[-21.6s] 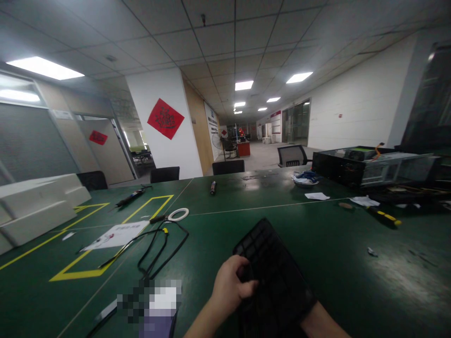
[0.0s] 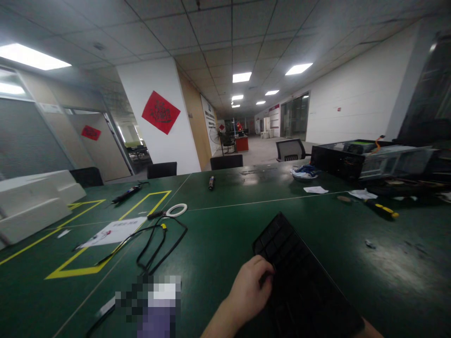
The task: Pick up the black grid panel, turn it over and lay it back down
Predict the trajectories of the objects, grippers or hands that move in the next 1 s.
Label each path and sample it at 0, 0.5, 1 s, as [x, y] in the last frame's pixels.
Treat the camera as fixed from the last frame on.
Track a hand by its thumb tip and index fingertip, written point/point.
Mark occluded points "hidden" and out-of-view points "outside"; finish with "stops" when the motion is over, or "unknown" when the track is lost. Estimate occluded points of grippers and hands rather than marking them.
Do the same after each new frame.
black grid panel: [302, 286] [302, 282] [279, 267]
left hand: [266, 278]/[277, 279] [267, 267]/[266, 263] [258, 265]/[254, 254]

